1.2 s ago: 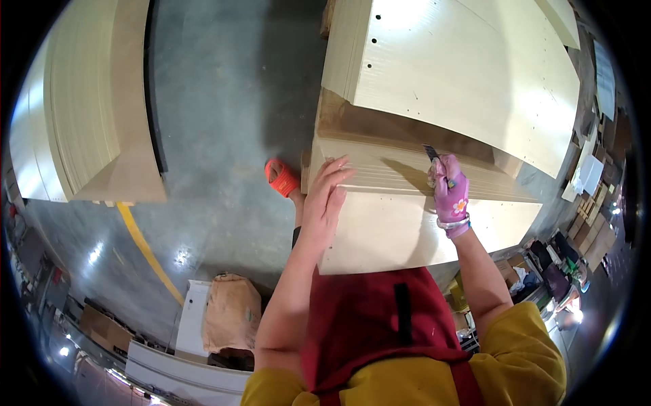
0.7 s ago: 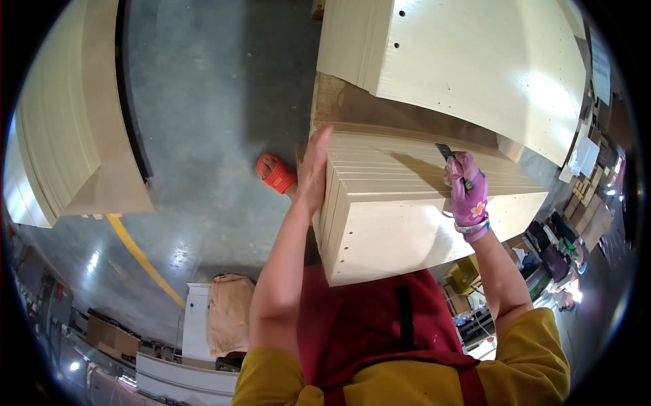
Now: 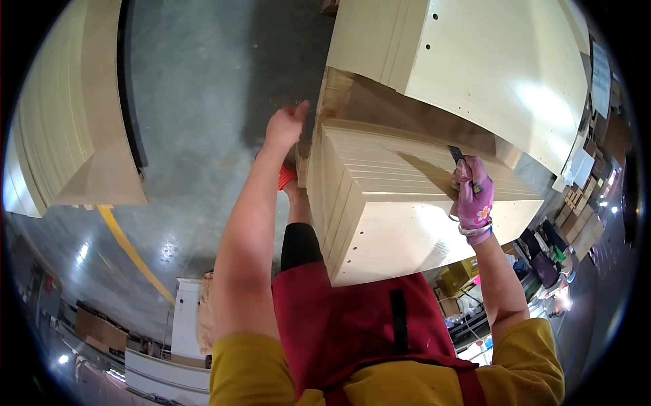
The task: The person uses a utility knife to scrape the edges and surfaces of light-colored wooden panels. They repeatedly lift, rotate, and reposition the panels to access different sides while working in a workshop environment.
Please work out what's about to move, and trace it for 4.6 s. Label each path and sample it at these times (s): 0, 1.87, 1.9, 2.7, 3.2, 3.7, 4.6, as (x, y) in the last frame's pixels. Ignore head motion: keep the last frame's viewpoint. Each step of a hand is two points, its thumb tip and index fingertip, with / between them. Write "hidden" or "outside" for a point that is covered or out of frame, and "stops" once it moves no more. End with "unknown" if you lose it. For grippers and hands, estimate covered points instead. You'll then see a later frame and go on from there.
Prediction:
utility knife blade: (459, 156) (441, 140) (441, 136) (351, 323) (188, 170) (230, 54) outside
left hand: (310, 101)/(307, 122) (251, 82)/(249, 81) (234, 104)/(232, 101) (148, 140)/(153, 142) outside (322, 9)/(324, 10) (465, 64)/(468, 105)
right hand: (461, 166)/(461, 166) (453, 142)/(434, 162) (452, 138)/(433, 158) (344, 332)/(356, 319) (182, 159)/(175, 164) (234, 48)/(228, 37) outside

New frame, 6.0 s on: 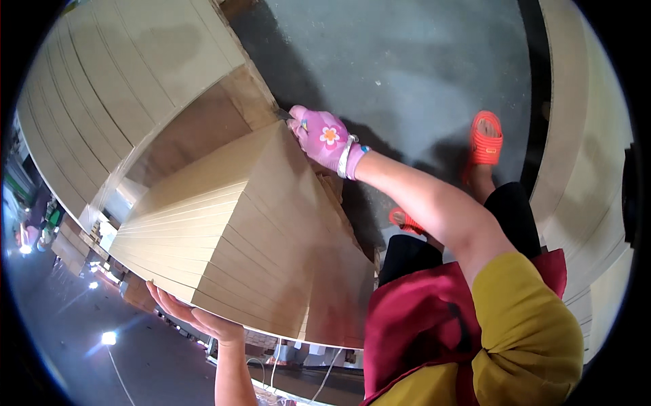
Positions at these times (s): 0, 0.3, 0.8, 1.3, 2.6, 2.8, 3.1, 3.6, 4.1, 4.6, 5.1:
utility knife blade: (286, 116) (283, 120) (271, 142) (287, 120) (261, 159) (219, 231) (207, 251) (248, 200) (288, 114) (246, 183) (207, 261)
right hand: (300, 125)/(299, 123) (294, 128)/(293, 125) (283, 151)/(286, 152) (298, 131)/(293, 126) (264, 194)/(263, 189) (248, 239)/(250, 232) (233, 269)/(233, 255) (264, 219)/(266, 212) (300, 122)/(299, 122) (272, 190)/(267, 186) (234, 275)/(232, 261)

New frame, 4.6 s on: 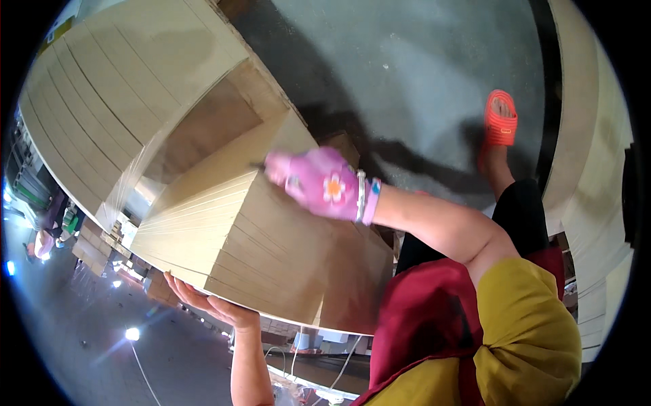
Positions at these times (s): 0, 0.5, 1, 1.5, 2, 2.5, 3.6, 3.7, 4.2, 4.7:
utility knife blade: (260, 166) (222, 244) (329, 253) (401, 253) (399, 247) (398, 228) (220, 250) (218, 259) (240, 211) (260, 189)
left hand: (218, 297)/(180, 277) (212, 294)/(176, 269) (213, 286)/(176, 263) (215, 284)/(179, 262) (231, 251)/(205, 239) (205, 268)/(197, 237) (197, 261)/(195, 237) stops
right hand: (286, 172)/(281, 169) (249, 257)/(247, 243) (248, 288)/(256, 272) (407, 262)/(406, 265) (405, 255)/(407, 264) (402, 240)/(398, 250) (231, 261)/(241, 257) (241, 270)/(249, 267) (257, 241)/(255, 232) (272, 209)/(275, 216)

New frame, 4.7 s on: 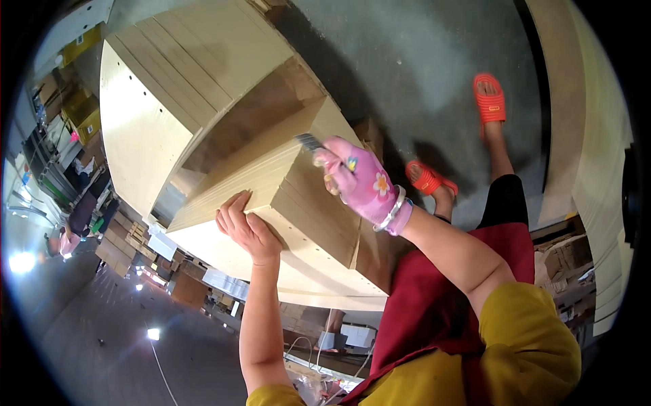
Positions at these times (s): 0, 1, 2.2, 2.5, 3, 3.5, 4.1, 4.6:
utility knife blade: (311, 143) (320, 177) (296, 154) (293, 148) (288, 166) (333, 95) (335, 97) (292, 162)
left hand: (250, 209)/(247, 193) (286, 181)/(275, 182) (256, 221)/(244, 200) (253, 223)/(243, 202) (250, 231)/(240, 205) (251, 235)/(239, 212) stops
right hand: (320, 157)/(321, 165) (326, 185)/(323, 196) (309, 167)/(311, 163) (307, 153)/(312, 153) (312, 167)/(305, 171) (340, 101)/(338, 103) (348, 99)/(346, 100) (320, 165)/(319, 164)

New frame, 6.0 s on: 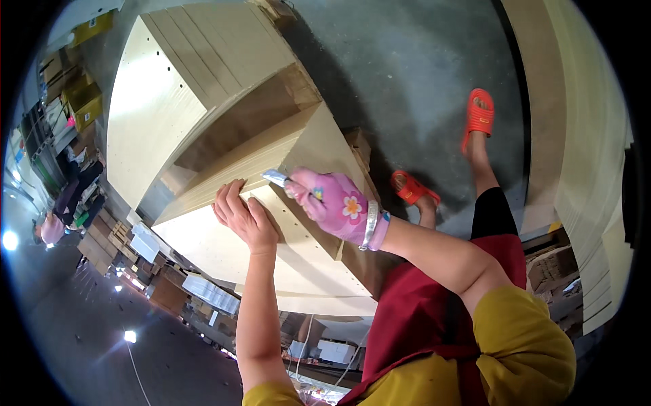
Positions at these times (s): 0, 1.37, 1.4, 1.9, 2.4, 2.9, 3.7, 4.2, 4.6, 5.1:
utility knife blade: (277, 179) (313, 117) (316, 111) (357, 173) (411, 176) (418, 167) (405, 177) (270, 175) (278, 159) (373, 162)
left hand: (252, 196)/(241, 181) (247, 210)/(237, 190) (247, 209)/(238, 189) (242, 205)/(237, 189) (270, 173)/(268, 170) (354, 204)/(344, 182) (288, 218)/(247, 173) stops
right hand: (291, 189)/(297, 193) (321, 126)/(317, 127) (328, 116)/(323, 118) (364, 182)/(366, 194) (415, 185)/(414, 196) (423, 176)/(422, 188) (407, 183)/(408, 194) (286, 177)/(291, 180) (287, 166)/(295, 167) (379, 171)/(379, 183)

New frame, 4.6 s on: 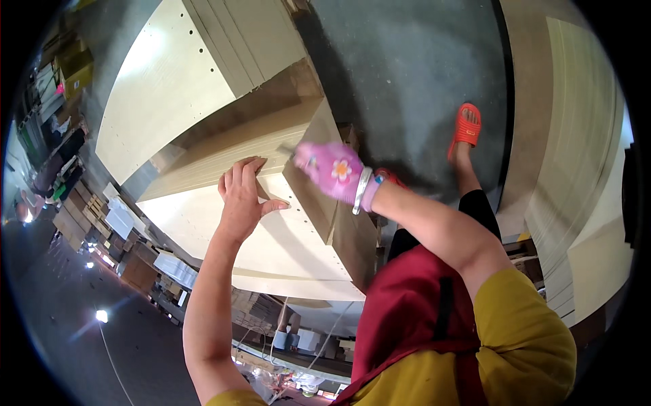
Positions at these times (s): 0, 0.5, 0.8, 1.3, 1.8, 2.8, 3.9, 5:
utility knife blade: (288, 151) (369, 163) (401, 197) (400, 197) (402, 192) (345, 158) (518, 279) (551, 251)
left hand: (289, 207)/(260, 161) (288, 208)/(258, 161) (300, 172)/(278, 152) (286, 159)/(279, 158) (295, 172)/(265, 156) (306, 198)/(267, 158) (380, 321)/(381, 320) (423, 309)/(429, 307)
right hand: (297, 159)/(302, 160) (373, 171)/(372, 181) (405, 202)/(404, 211) (405, 202)/(402, 210) (407, 197)/(404, 205) (350, 165)/(352, 174) (522, 285)/(520, 285) (556, 257)/(566, 254)

